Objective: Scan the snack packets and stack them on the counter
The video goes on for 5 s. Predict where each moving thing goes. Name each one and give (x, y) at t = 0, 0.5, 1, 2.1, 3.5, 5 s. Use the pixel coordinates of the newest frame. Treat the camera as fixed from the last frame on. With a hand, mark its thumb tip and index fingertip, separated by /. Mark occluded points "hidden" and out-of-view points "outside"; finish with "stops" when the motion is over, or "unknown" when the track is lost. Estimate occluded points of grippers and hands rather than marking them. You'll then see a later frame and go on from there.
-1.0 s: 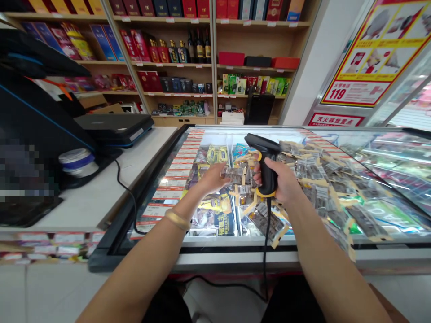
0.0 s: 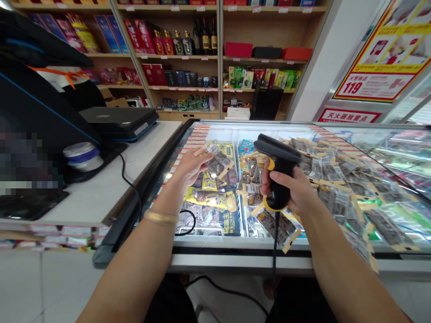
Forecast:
black and yellow barcode scanner: (280, 166) (263, 179) (262, 181) (188, 181) (281, 181) (246, 179)
clear snack packet with tan edges: (218, 161) (209, 158) (210, 159) (148, 168) stops
clear snack packet with tan edges: hidden hidden hidden hidden (253, 190) (195, 164)
left hand: (220, 157)/(211, 151) (216, 147)/(211, 147) (218, 148)/(211, 147) (157, 167)/(144, 156) (247, 192)/(243, 189) (205, 153)/(195, 153)
right hand: (269, 172)/(265, 170) (249, 184)/(255, 189) (249, 185)/(255, 190) (171, 185)/(186, 188) (274, 179)/(269, 180) (231, 186)/(244, 189)

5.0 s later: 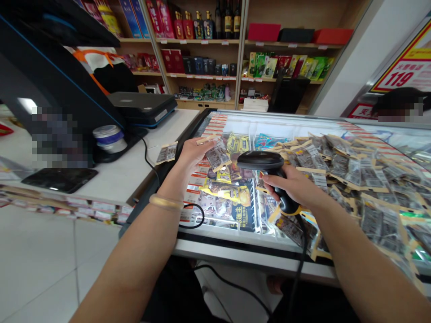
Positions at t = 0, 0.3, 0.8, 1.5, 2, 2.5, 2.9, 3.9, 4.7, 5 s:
black and yellow barcode scanner: (271, 174) (272, 174) (235, 157) (228, 156) (350, 166) (370, 171) (335, 159) (290, 171) (276, 162) (239, 166)
clear snack packet with tan edges: (217, 153) (217, 155) (175, 142) (168, 153) stops
clear snack packet with tan edges: hidden hidden hidden hidden hidden (315, 153) (271, 140) (236, 147) (210, 135) (160, 143)
left hand: (226, 143)/(215, 142) (225, 143)/(215, 142) (178, 130)/(170, 128) (178, 143)/(170, 130) (273, 151)/(271, 142) (300, 157)/(292, 153) (263, 138)/(254, 135) (236, 139)/(226, 141) (206, 126)/(205, 125) (169, 138)/(161, 136)
right hand: (256, 180)/(267, 185) (257, 181)/(266, 184) (219, 160)/(233, 167) (212, 159)/(225, 168) (332, 162)/(327, 162) (357, 165)/(346, 167) (319, 156)/(316, 159) (276, 175)/(280, 180) (259, 169)/(267, 172) (221, 172)/(237, 177)

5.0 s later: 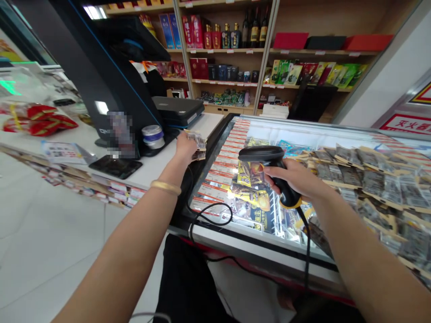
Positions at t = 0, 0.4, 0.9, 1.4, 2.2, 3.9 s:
black and yellow barcode scanner: (273, 168) (266, 168) (349, 166) (403, 179) (362, 171) (261, 166)
clear snack packet with tan edges: hidden hidden hidden (320, 159) (276, 149) (205, 147)
left hand: (200, 138)/(194, 135) (196, 145)/(196, 139) (257, 141)/(257, 131) (325, 168)/(311, 161) (275, 153)/(270, 150) (206, 148)/(199, 138)
right hand: (257, 171)/(269, 178) (253, 172)/(258, 174) (328, 168)/(329, 167) (384, 177)/(372, 176) (345, 171)/(338, 171) (245, 169)/(259, 177)

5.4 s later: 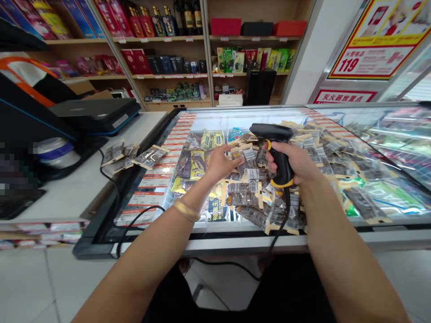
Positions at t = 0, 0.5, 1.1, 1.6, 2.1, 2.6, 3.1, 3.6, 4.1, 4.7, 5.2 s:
black and yellow barcode scanner: (277, 148) (274, 158) (270, 162) (265, 158) (180, 158) (179, 157) (236, 146) (278, 145) (277, 148) (275, 155) (274, 157)
clear snack packet with tan edges: (245, 154) (212, 142) (210, 142) (207, 140) (130, 149) (133, 157) (129, 157) stops
clear snack packet with tan edges: hidden hidden hidden hidden hidden hidden hidden (247, 154) (238, 151) (213, 137) (211, 136)
left hand: (241, 159)/(233, 152) (212, 135)/(205, 136) (207, 133)/(203, 133) (202, 131)/(200, 131) (126, 141)/(124, 138) (132, 153)/(121, 144) (173, 140)/(168, 129) (242, 157)/(237, 154) (231, 150)/(225, 153) (211, 136)/(203, 141) (208, 135)/(202, 140)
right hand: (266, 145)/(267, 147) (261, 160)/(262, 162) (257, 167)/(263, 169) (251, 160)/(256, 161) (166, 164)/(182, 170) (165, 162)/(176, 167) (220, 146)/(228, 149) (265, 144)/(266, 147) (263, 148)/(266, 149) (260, 158)/(265, 158) (260, 161)/(266, 162)

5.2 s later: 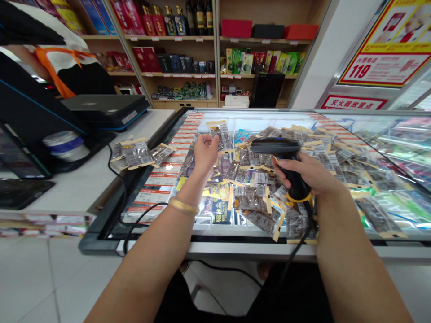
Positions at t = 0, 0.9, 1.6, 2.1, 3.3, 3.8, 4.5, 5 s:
black and yellow barcode scanner: (287, 161) (191, 159) (234, 150) (289, 147) (277, 159) (277, 158) (237, 150) (194, 164)
clear snack packet with tan edges: (220, 136) (137, 150) (131, 150) (131, 150) (131, 150) (131, 150) (131, 150) hidden
clear snack packet with tan edges: hidden hidden hidden (250, 156) (223, 136) (223, 136) (182, 126) (145, 147)
left hand: (217, 135)/(210, 141) (140, 148)/(125, 139) (170, 137)/(162, 125) (245, 155)/(238, 157) (220, 137)/(214, 140) (220, 137)/(214, 139) (173, 128)/(165, 127) (152, 157)/(133, 139)
right hand: (272, 165)/(277, 166) (176, 165)/(191, 171) (218, 154)/(226, 155) (278, 145)/(276, 149) (261, 161)/(267, 162) (261, 161)/(267, 163) (220, 154)/(227, 155) (178, 170)/(190, 170)

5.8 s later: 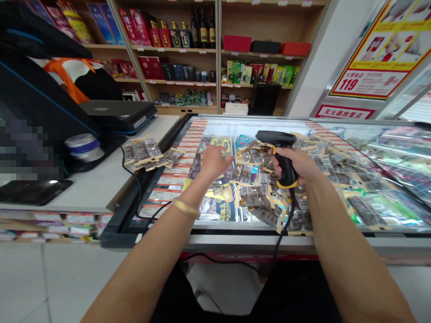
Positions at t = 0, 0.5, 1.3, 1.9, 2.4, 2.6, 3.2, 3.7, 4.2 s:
black and yellow barcode scanner: (281, 152) (286, 154) (278, 164) (279, 164) (236, 154) (219, 156) (211, 159) (265, 154) (319, 163)
clear snack packet with tan edges: hidden (244, 159) (223, 145) (222, 143) (178, 134) (160, 130) (143, 152) (150, 157) (150, 157)
left hand: (232, 157)/(226, 153) (242, 165)/(233, 161) (220, 141)/(218, 138) (220, 141)/(218, 138) unknown
right hand: (270, 152)/(269, 153) (274, 153)/(276, 155) (268, 165)/(268, 168) (268, 164)/(267, 166) (224, 158)/(231, 160) (205, 161)/(214, 163) (196, 163)/(207, 165) (252, 154)/(255, 156) (307, 161)/(302, 162)

